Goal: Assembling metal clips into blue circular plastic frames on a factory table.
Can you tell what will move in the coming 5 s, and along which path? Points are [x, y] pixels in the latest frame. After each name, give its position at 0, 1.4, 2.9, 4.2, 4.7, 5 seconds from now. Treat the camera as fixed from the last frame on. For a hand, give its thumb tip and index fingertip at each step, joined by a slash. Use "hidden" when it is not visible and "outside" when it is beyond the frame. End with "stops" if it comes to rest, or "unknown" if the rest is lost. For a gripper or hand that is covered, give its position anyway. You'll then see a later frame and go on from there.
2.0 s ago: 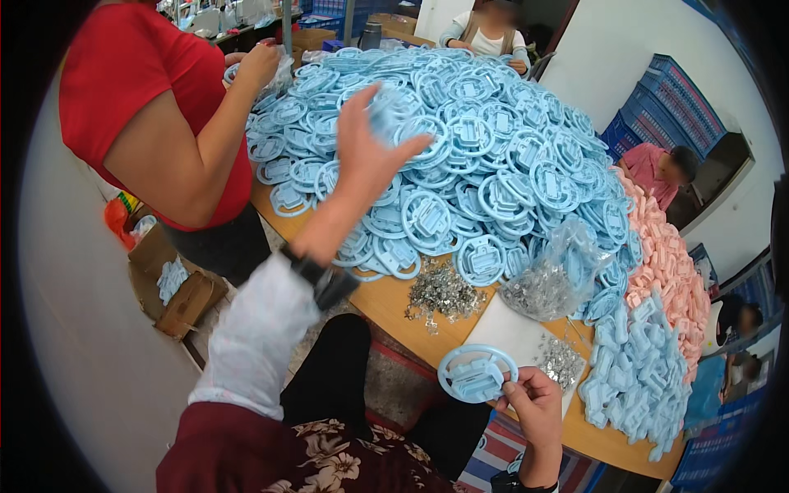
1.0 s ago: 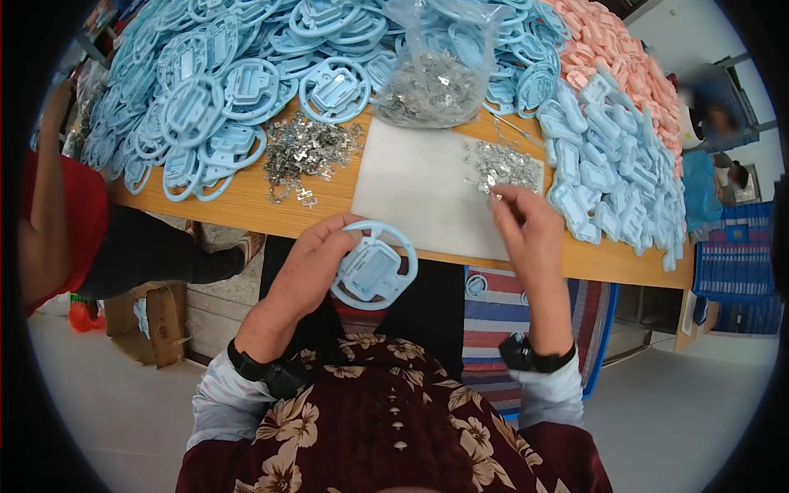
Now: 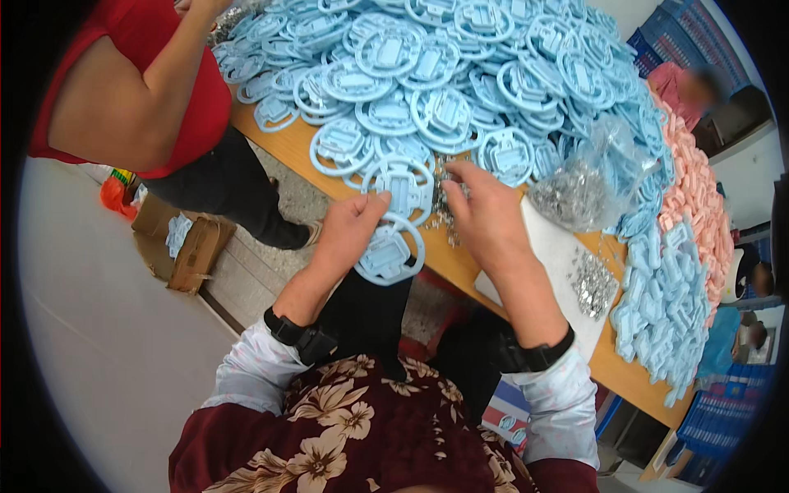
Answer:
blue circular plastic frame: [388, 249] [404, 274] [490, 304] [504, 308] [514, 309] [515, 315]
small metal clip: hidden hidden [546, 298] [541, 295] [531, 335] [542, 336]
left hand: [386, 195]/[393, 217] [394, 228]/[401, 241] [485, 269]/[488, 283] [512, 284]/[518, 278] [521, 290]/[524, 270] [512, 317]/[514, 292]
right hand: [448, 188]/[452, 173] [617, 272]/[620, 270] [548, 310]/[546, 300] [538, 302]/[538, 295] [536, 339]/[537, 339] [540, 343]/[541, 340]

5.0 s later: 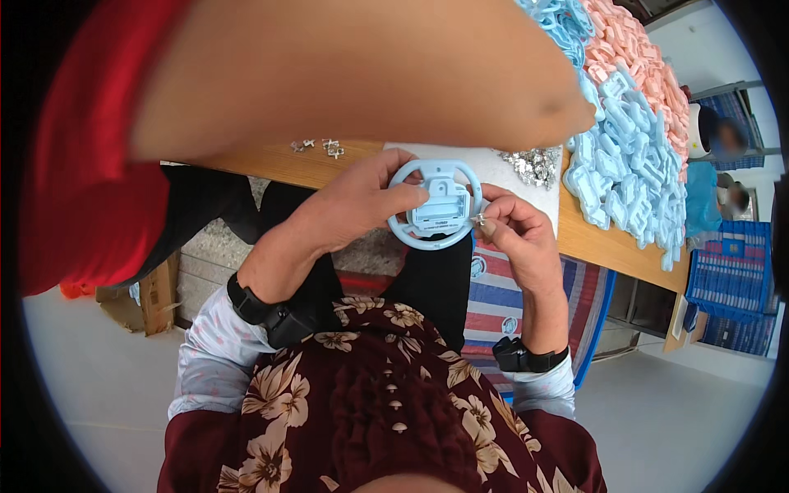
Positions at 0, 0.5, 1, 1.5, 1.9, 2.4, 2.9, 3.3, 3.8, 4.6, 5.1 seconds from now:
blue circular plastic frame: [435, 205] [439, 218] [434, 221] [434, 221] [432, 231] [401, 220] [385, 221] [375, 217] [379, 207] [375, 161] [336, 118]
left hand: [428, 207]/[427, 179] [442, 216]/[451, 184] [445, 212]/[445, 194] [437, 209]/[444, 188] [434, 219]/[442, 179] [406, 183]/[424, 186] [384, 182]/[421, 210] [375, 189]/[420, 212] [376, 182]/[427, 210] [318, 122]/[387, 129] [275, 96]/[341, 91]
right hand: [481, 228]/[480, 224] [480, 221]/[479, 213] [473, 220]/[476, 216] [477, 206]/[474, 196] [462, 210]/[451, 209] [468, 198]/[443, 192] [410, 201]/[416, 185] [416, 201]/[419, 203] [425, 191]/[427, 204] [422, 148]/[429, 162] [385, 99]/[394, 118]

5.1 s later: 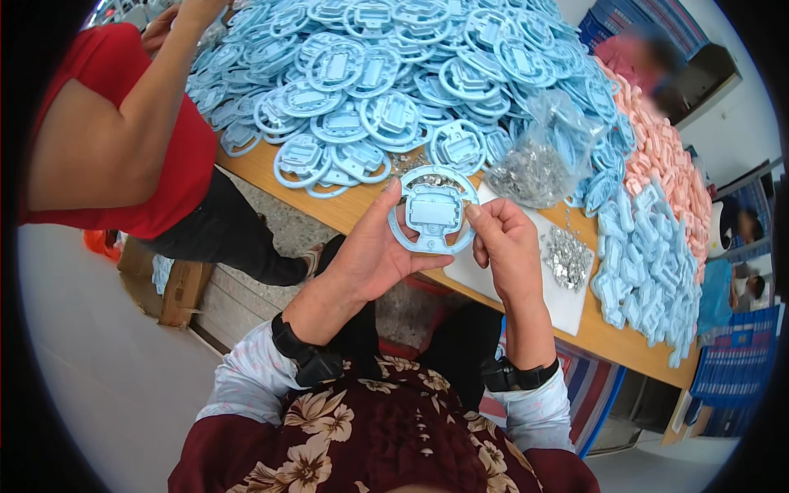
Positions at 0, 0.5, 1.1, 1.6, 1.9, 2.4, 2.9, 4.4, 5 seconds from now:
blue circular plastic frame: [433, 211] [418, 188] [402, 176] [391, 171] [392, 170] [382, 161] [386, 169] [383, 180] [370, 174]
left hand: [391, 179]/[438, 189] [387, 166]/[419, 161] [363, 159]/[403, 155] [355, 162]/[392, 155] [359, 163]/[392, 155] [344, 155]/[380, 150] [344, 166]/[382, 162] [355, 187]/[380, 167] [356, 180]/[363, 161]
right hand: [474, 206]/[475, 221] [456, 168]/[459, 186] [441, 158]/[447, 177] [427, 152]/[436, 169] [430, 148]/[434, 166] [420, 139]/[429, 156] [421, 149]/[430, 169] [419, 159]/[423, 173] [403, 159]/[413, 172]

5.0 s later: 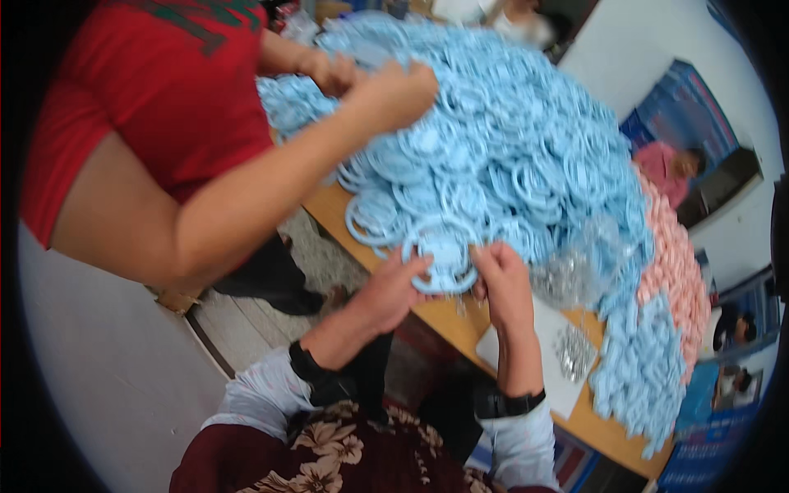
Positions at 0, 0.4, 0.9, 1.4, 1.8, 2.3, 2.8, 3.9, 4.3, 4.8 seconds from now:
blue circular plastic frame: [441, 254] [440, 256] [437, 240] [429, 234] [439, 252] [440, 257] [441, 255] [433, 256] [439, 256] [448, 256]
left hand: [430, 257]/[436, 239] [436, 253]/[444, 239] [433, 237]/[442, 221] [425, 233]/[430, 215] [432, 251]/[441, 237] [434, 257]/[442, 241] [435, 255]/[439, 234] [427, 257]/[432, 236] [434, 257]/[440, 236] [443, 253]/[448, 230]
right hand: [474, 250]/[478, 261] [474, 252]/[478, 266] [487, 244]/[474, 250] [478, 252]/[472, 249] [477, 261]/[473, 256] [477, 267]/[472, 262] [479, 263]/[477, 262] [475, 260]/[468, 256] [481, 261]/[474, 256] [486, 263]/[480, 261]

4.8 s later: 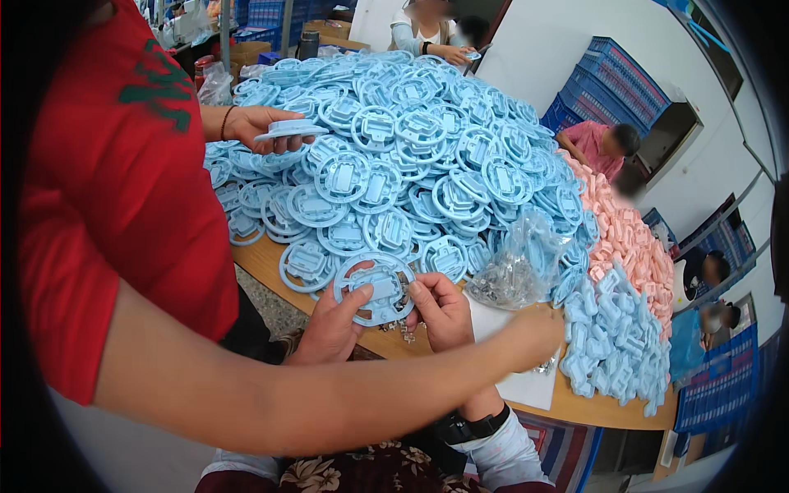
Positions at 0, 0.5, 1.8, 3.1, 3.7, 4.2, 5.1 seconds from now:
blue circular plastic frame: [375, 288] hidden [414, 311] [427, 322] [404, 356] [354, 415] [357, 398]
left hand: [368, 287]/[370, 263] [310, 363]/[309, 336] [408, 311]/[407, 291] [425, 326]/[430, 304] [396, 359]/[403, 326] [347, 410]/[358, 399] [353, 391]/[357, 382]
right hand: [413, 286]/[408, 285] [406, 305]/[414, 284] [476, 336]/[467, 337] [468, 320]/[455, 323] [448, 394]/[446, 394] [358, 421]/[352, 420] [347, 409]/[340, 405]

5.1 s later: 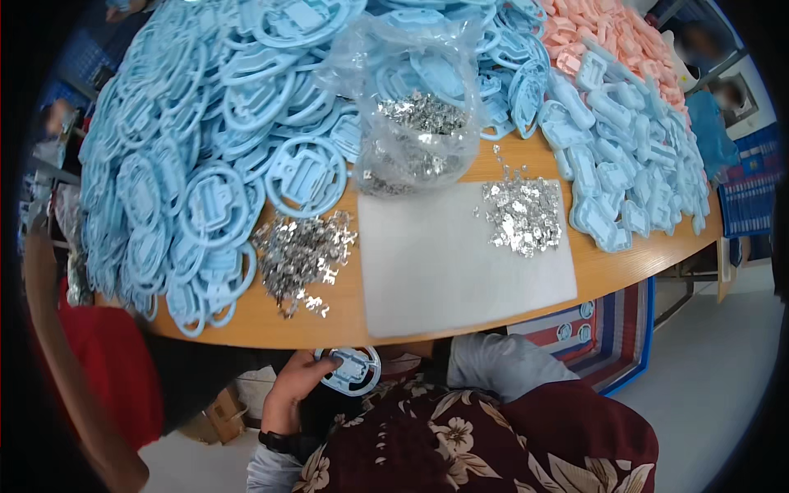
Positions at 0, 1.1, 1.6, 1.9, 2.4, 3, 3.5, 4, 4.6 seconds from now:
blue circular plastic frame: [349, 367] [395, 326] [395, 323] [405, 316] [392, 315] [385, 332] [392, 326] [396, 352] [410, 357]
small metal clip: hidden hidden hidden hidden [471, 250] [450, 250] stops
left hand: [338, 365]/[342, 347] [380, 325]/[392, 288] [381, 322]/[385, 280] [391, 309]/[389, 273] [377, 312]/[374, 279] [341, 313]/[382, 288] [362, 322]/[395, 297] [373, 331]/[395, 314] [396, 335]/[414, 319]
right hand: [366, 359]/[360, 356] [457, 169]/[457, 160] [470, 177]/[476, 166] [466, 226]/[471, 221] [479, 266]/[479, 256] [430, 363]/[400, 360] [449, 328]/[446, 298] [518, 245]/[524, 238] [506, 242]/[505, 230]

